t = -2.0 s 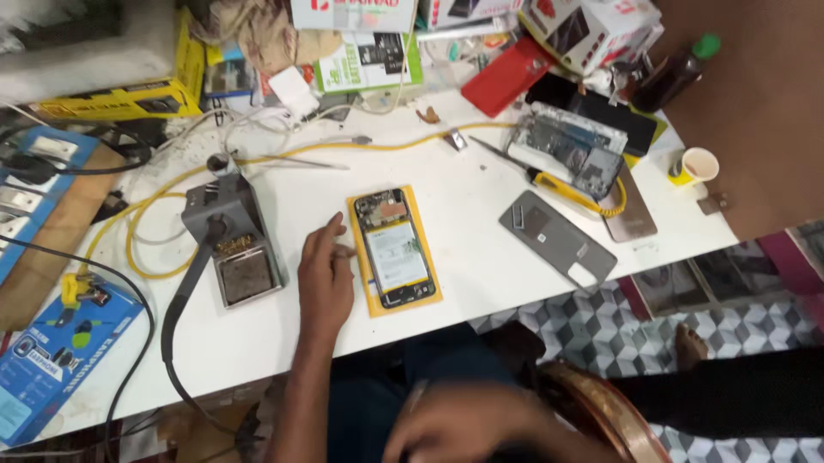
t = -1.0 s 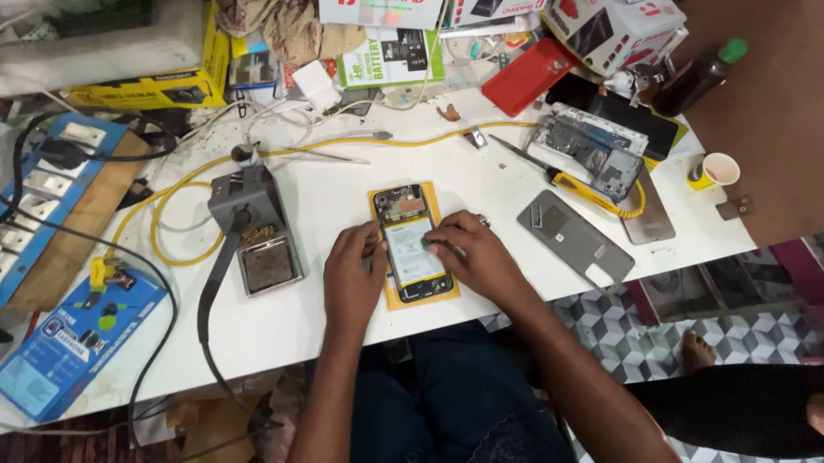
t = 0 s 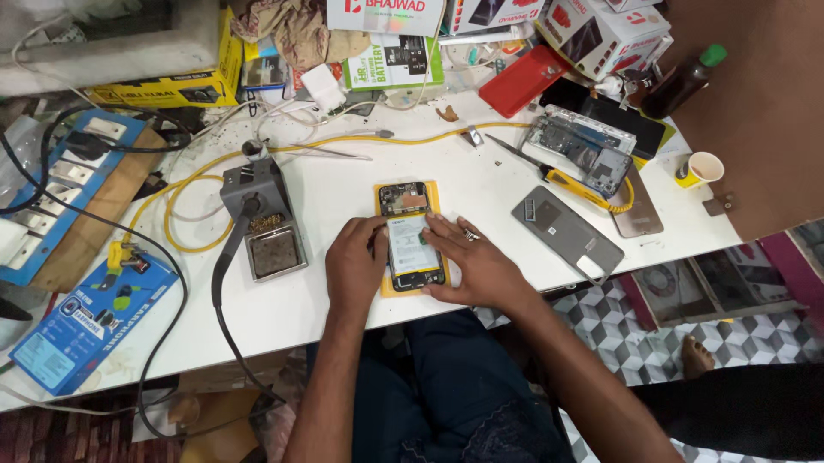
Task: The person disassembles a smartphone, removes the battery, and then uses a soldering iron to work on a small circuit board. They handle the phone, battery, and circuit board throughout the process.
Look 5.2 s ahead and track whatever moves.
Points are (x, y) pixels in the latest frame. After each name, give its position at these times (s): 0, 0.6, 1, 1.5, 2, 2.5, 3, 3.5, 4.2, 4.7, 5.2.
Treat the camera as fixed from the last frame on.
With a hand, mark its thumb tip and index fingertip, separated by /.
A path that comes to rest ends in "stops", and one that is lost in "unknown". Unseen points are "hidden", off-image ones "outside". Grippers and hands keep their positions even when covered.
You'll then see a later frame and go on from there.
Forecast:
opened smartphone: (411, 237) (408, 235) (409, 234) (418, 223) (420, 223) (404, 209) (401, 208) (403, 213) stops
flat yellow packet: (412, 238) (410, 239) (411, 237) (419, 227) (421, 227) (404, 213) stops
left hand: (383, 231)/(383, 221) (381, 234)/(382, 221) (381, 233)/(381, 222) (423, 254)/(400, 229) (440, 278)/(412, 232) (380, 254)/(374, 222) (381, 252)/(378, 220) (389, 251)/(385, 222) (396, 253)/(398, 229) (396, 253)/(398, 229) (398, 246)/(399, 232)
right hand: (428, 293)/(425, 232) (412, 296)/(423, 236) (410, 295)/(424, 234) (414, 288)/(434, 226) (452, 213)/(452, 180) (458, 218)/(455, 202) (460, 226)/(454, 217) (457, 228)/(449, 216) (441, 233)/(438, 218) (449, 223)/(443, 212) (440, 234)/(436, 223)

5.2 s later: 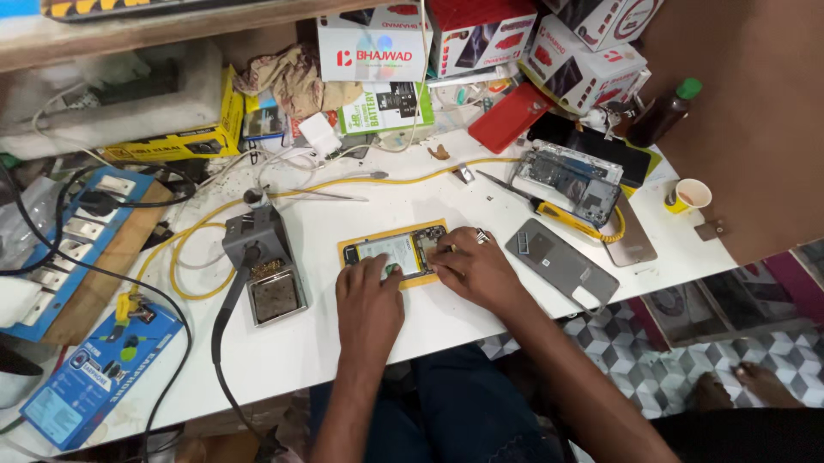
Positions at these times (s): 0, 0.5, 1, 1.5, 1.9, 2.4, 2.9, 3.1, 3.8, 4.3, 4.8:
opened smartphone: (397, 255) (400, 250) (401, 253) (400, 249) (398, 249) (397, 257) (401, 255) (402, 259) (417, 263) (440, 234) (448, 231)
flat yellow packet: (397, 257) (398, 253) (400, 254) (398, 254) (398, 254) (398, 254) (400, 258) (400, 262) (415, 265) (440, 237) (449, 234)
left hand: (396, 285)/(397, 271) (383, 272)/(393, 277) (387, 274)/(396, 269) (388, 293)/(397, 264) (386, 292)/(394, 265) (384, 295)/(372, 257) (385, 287)/(359, 245) (385, 290)/(356, 247) (395, 295)/(369, 253) (396, 291)/(376, 253) (392, 288)/(375, 252)
right hand: (437, 272)/(432, 261) (456, 243)/(453, 235) (502, 260)/(502, 254) (562, 337)/(565, 320) (557, 332)/(564, 324) (489, 405)/(472, 366) (400, 290)/(393, 233) (408, 294)/(400, 240) (424, 299)/(411, 231) (433, 267)/(437, 215) (533, 235)/(535, 225)

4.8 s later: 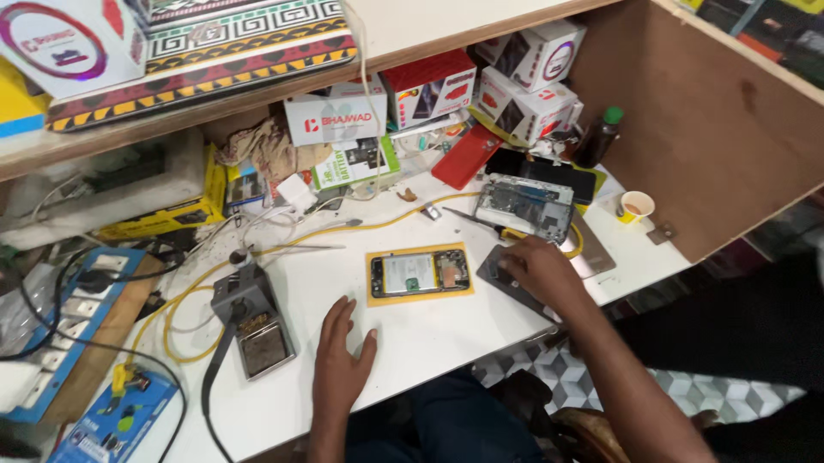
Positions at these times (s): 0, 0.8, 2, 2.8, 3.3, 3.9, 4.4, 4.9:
opened smartphone: (418, 273) (418, 273) (409, 312) (416, 332) (415, 336) (416, 335) (425, 345) (432, 363)
flat yellow packet: (420, 275) (420, 275) (407, 307) (370, 318) stops
grey phone midframe: (523, 211) (523, 211) (523, 211) (530, 212) (432, 318) (414, 333) (423, 343) (430, 360)
small SIM card tray: (497, 267) (505, 263) (478, 258) stops
left hand: (372, 332)/(352, 300) (376, 329)/(359, 299) (433, 338)/(406, 299) (412, 305)/(418, 305) (378, 301)/(417, 297) (394, 312)/(408, 300) (413, 323)/(421, 301) (399, 297)/(414, 315)
right hand: (500, 266)/(502, 256) (498, 277)/(503, 263) (490, 258)/(489, 252) (542, 223)/(554, 200) (463, 293)/(466, 288) (448, 309)/(425, 313) (436, 279)/(425, 286) (429, 293)/(422, 299)

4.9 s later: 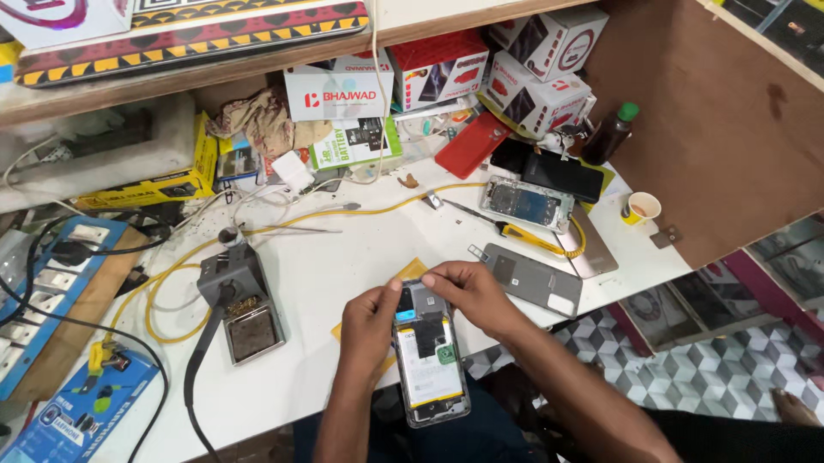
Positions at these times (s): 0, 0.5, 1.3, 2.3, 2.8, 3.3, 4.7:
opened smartphone: (427, 354) (393, 318) (417, 276) (426, 300) (417, 324) (421, 353) (403, 361)
grey phone midframe: (427, 352) (393, 317) (418, 274) (427, 299) (419, 322) (422, 351) (405, 358)
left hand: (396, 284)/(411, 303) (330, 272)/(355, 281) (422, 345)/(421, 333) (402, 344)/(416, 332) (377, 339)/(397, 328) (384, 342)/(402, 340) (346, 336)/(358, 343)
right hand: (428, 281)/(420, 287) (445, 335)/(418, 341) (457, 321)/(434, 313) (460, 324)/(444, 323) (455, 345)/(444, 355) (448, 343)/(447, 351) (448, 381)/(443, 364)

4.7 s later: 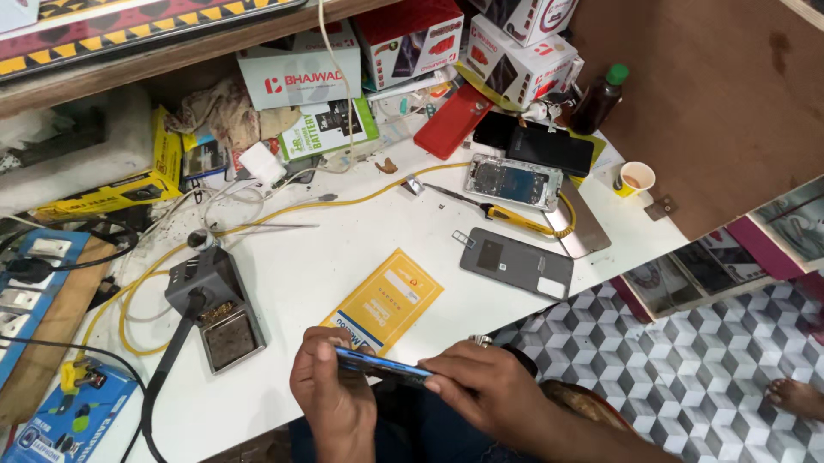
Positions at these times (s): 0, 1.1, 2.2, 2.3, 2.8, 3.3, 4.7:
opened smartphone: (384, 368) (409, 329) (368, 335) (367, 334) (368, 329) (406, 338) (412, 349)
blue phone back cover with grey inside: (516, 264) (516, 264) (516, 264) (518, 269) (538, 263) (445, 341) (405, 353)
grey phone midframe: (384, 367) (408, 329) (367, 335) (366, 334) (368, 328) (406, 337) hidden
left hand: (323, 345)/(338, 351) (334, 337)/(367, 325) (363, 340)/(375, 304) (341, 332)/(373, 303) (323, 328)/(375, 299) (361, 317)/(428, 308) (404, 371)/(429, 320)
right hand: (430, 388)/(424, 369) (470, 289)/(445, 303) (519, 316)/(509, 280) (554, 324)/(540, 280) (608, 272)/(602, 265) (447, 273)/(432, 265) (420, 278)/(416, 292)

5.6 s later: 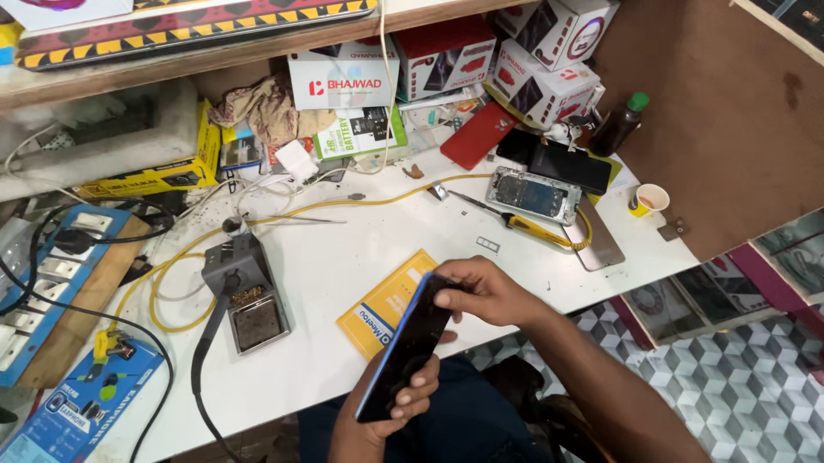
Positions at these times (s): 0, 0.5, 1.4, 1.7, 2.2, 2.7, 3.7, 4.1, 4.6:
opened smartphone: (407, 347) (419, 310) (402, 310) (398, 309) (404, 309) (466, 149) (461, 123) stops
flat yellow packet: (389, 305) (389, 305) (398, 307) (394, 306) (407, 313) (463, 168) (455, 136) stops
blue phone back cover with grey inside: (398, 343) (399, 330) (400, 311) hidden hidden hidden hidden hidden hidden
left hand: (412, 340)/(452, 337) (393, 332)/(395, 308) (374, 318)/(356, 310) (371, 319)/(354, 309) (370, 318)/(355, 310) (367, 323)/(348, 307) (371, 327)/(357, 312) stops
right hand: (435, 297)/(423, 293) (435, 261)/(428, 256) (423, 288)/(435, 269) (419, 289)/(431, 267) (430, 287)/(431, 263) (502, 131)/(506, 113) (533, 211)/(531, 170) (534, 217)/(539, 175) (543, 182)/(554, 166)

